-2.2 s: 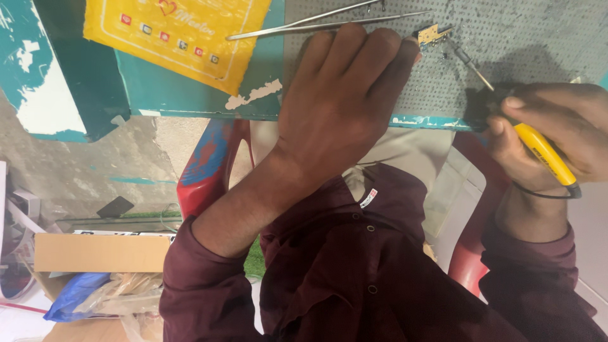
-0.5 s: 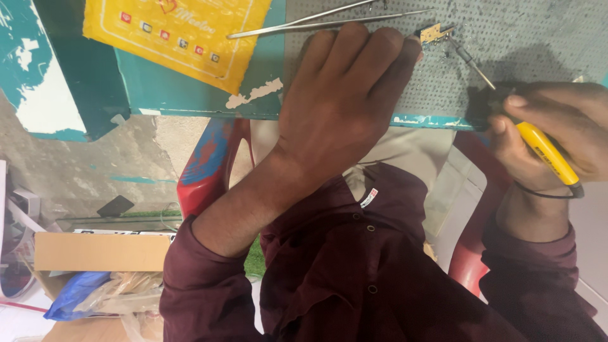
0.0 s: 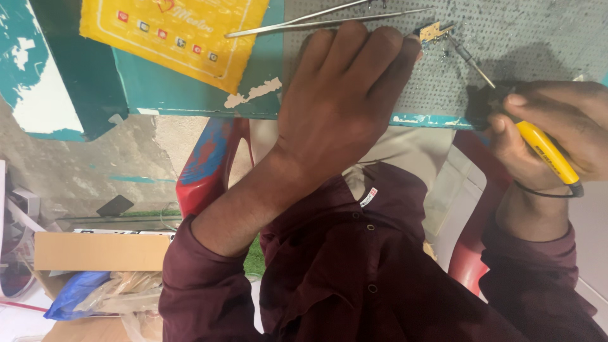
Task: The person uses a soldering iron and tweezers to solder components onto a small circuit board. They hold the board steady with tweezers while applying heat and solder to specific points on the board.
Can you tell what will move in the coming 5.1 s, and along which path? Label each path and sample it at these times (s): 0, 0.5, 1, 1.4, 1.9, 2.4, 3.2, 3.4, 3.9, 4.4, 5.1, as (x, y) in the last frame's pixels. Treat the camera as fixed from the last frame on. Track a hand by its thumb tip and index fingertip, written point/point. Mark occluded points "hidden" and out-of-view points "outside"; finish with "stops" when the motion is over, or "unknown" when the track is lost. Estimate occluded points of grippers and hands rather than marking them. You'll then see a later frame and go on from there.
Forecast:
yellow-handled soldering iron: (525, 129) (522, 130) (527, 132) (527, 132) (526, 132) (523, 133) (520, 138) stops
left hand: (391, 72)/(404, 40) (393, 71)/(403, 43) (393, 70)/(408, 40) (393, 70)/(403, 42) (394, 70)/(403, 42) (394, 70)/(405, 42) (395, 73)/(404, 43) (392, 75)/(409, 40) (398, 77)/(410, 47) (408, 70)/(412, 49) (399, 70)/(416, 37)
right hand: (492, 120)/(517, 99) (489, 120)/(513, 103) (494, 119)/(519, 103) (493, 121)/(518, 103) (493, 121)/(518, 103) (492, 122)/(516, 105) (490, 126)/(510, 109) (491, 125)/(508, 108) (488, 120)/(499, 112) (494, 119)/(505, 110) (497, 124)/(518, 110)

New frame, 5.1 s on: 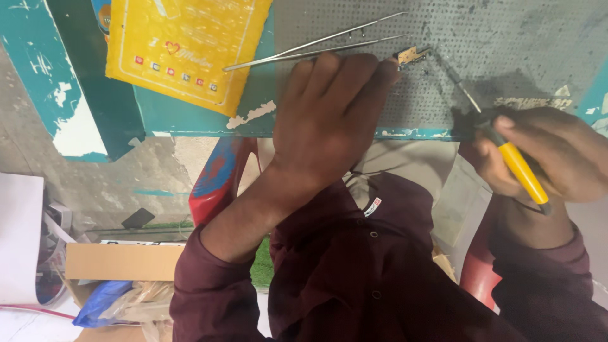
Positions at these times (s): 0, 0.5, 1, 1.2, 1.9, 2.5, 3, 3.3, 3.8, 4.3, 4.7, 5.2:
yellow-handled soldering iron: (506, 150) (496, 151) (495, 150) (492, 149) (494, 149) (496, 147) (498, 147) stops
right hand: (486, 135)/(505, 121) (469, 133)/(487, 125) (470, 134)/(485, 122) (470, 134)/(482, 121) (470, 137)/(484, 124) (474, 132)/(489, 119) (474, 132)/(490, 119) (477, 132)/(493, 119) (475, 133)/(492, 120) (476, 131)/(492, 118) (477, 131)/(493, 118) (481, 132)/(497, 118)

